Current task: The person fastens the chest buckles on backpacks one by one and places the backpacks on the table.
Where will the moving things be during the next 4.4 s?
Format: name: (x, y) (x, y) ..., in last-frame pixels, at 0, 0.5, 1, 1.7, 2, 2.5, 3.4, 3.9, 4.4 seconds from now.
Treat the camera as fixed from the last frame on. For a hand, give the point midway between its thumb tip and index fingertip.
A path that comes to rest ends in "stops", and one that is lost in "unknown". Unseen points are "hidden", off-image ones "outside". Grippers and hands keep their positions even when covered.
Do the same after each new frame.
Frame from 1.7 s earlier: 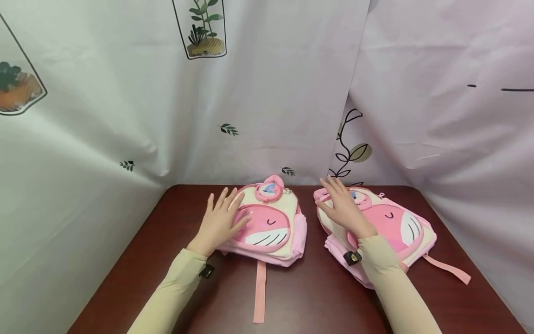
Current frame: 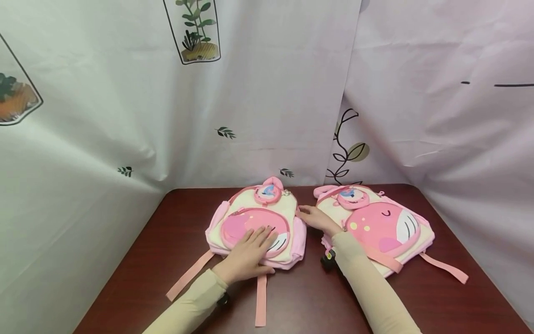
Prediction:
pink whale backpack: (258, 225) (259, 225) (264, 220) (269, 215) (274, 215) (276, 216) (266, 218) (259, 218) (253, 218)
left hand: (272, 255) (273, 254) (276, 248) (276, 232) (277, 226) (268, 217) (254, 212) (244, 206) (233, 203)
right hand: (295, 211) (296, 210) (300, 201) (306, 187) (308, 182) (308, 177) (285, 175) (273, 173) (264, 172)

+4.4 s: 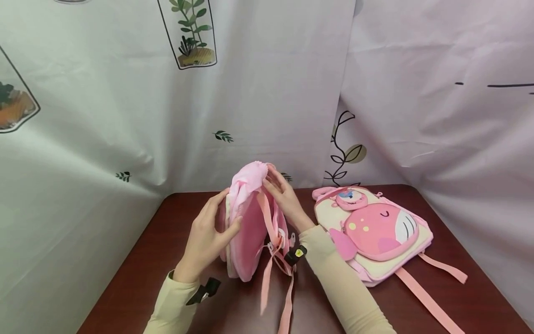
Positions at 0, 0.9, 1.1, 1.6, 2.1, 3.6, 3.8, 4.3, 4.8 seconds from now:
pink whale backpack: (250, 221) (244, 222) (242, 221) (235, 221) (230, 222) (253, 223) (256, 225) stops
left hand: (230, 206) (217, 211) (213, 211) (202, 211) (192, 212) (212, 225) (214, 228) (214, 238) (213, 245)
right hand: (261, 175) (254, 189) (253, 196) (248, 199) (243, 201) (255, 203) (257, 206) (257, 212) (257, 211)

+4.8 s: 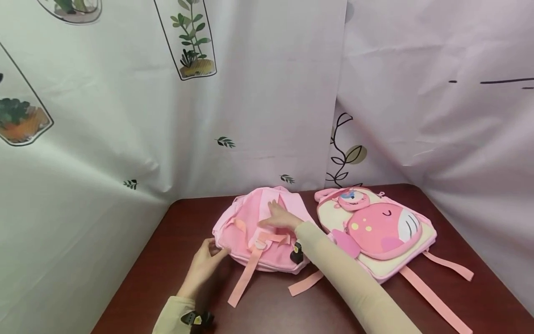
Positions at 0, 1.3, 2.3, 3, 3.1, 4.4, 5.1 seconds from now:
left hand: (218, 248) (227, 228) (253, 240) (260, 250) (262, 250) (269, 246) (271, 237)
right hand: (260, 214) (282, 204) (285, 236) (290, 237) (290, 237) (287, 234) (286, 229)

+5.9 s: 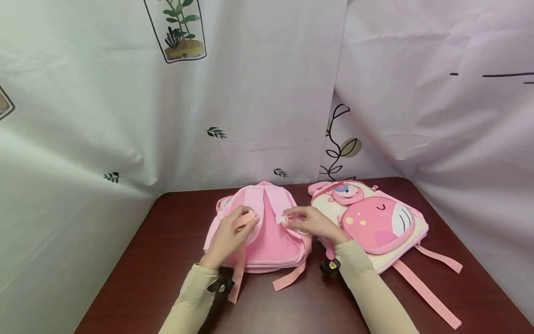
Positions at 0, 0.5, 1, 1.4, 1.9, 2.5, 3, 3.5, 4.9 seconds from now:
left hand: (252, 220) (253, 221) (259, 220) (260, 220) (261, 222) (263, 223) (264, 225) (264, 226) (266, 229)

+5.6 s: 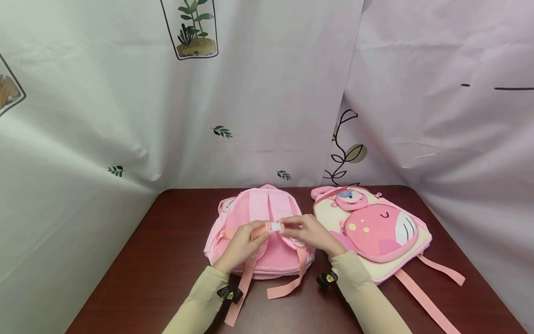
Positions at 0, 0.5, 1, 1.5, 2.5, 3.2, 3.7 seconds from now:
pink whale backpack: (261, 233) (261, 233) (261, 233) (258, 233) (229, 234) stops
left hand: (269, 230) (267, 231) (264, 237) (257, 243) (226, 244) (225, 245) (228, 230)
right hand: (275, 230) (274, 232) (273, 240) (272, 242) (239, 239) (246, 238) (273, 223)

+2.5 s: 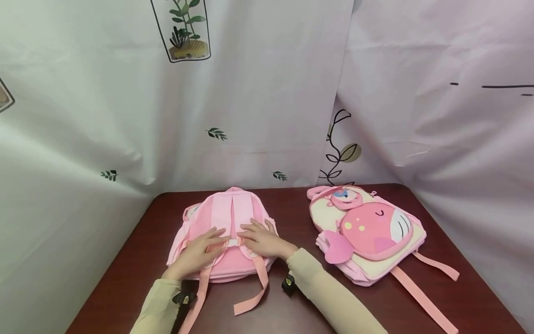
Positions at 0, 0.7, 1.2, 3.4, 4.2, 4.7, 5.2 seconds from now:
pink whale backpack: (367, 232) (367, 232) (367, 232) (367, 232) (369, 234) (371, 227) (371, 222)
left hand: (223, 246) (222, 247) (224, 232) (359, 262) unknown
right hand: (236, 241) (243, 240) (269, 224) unknown

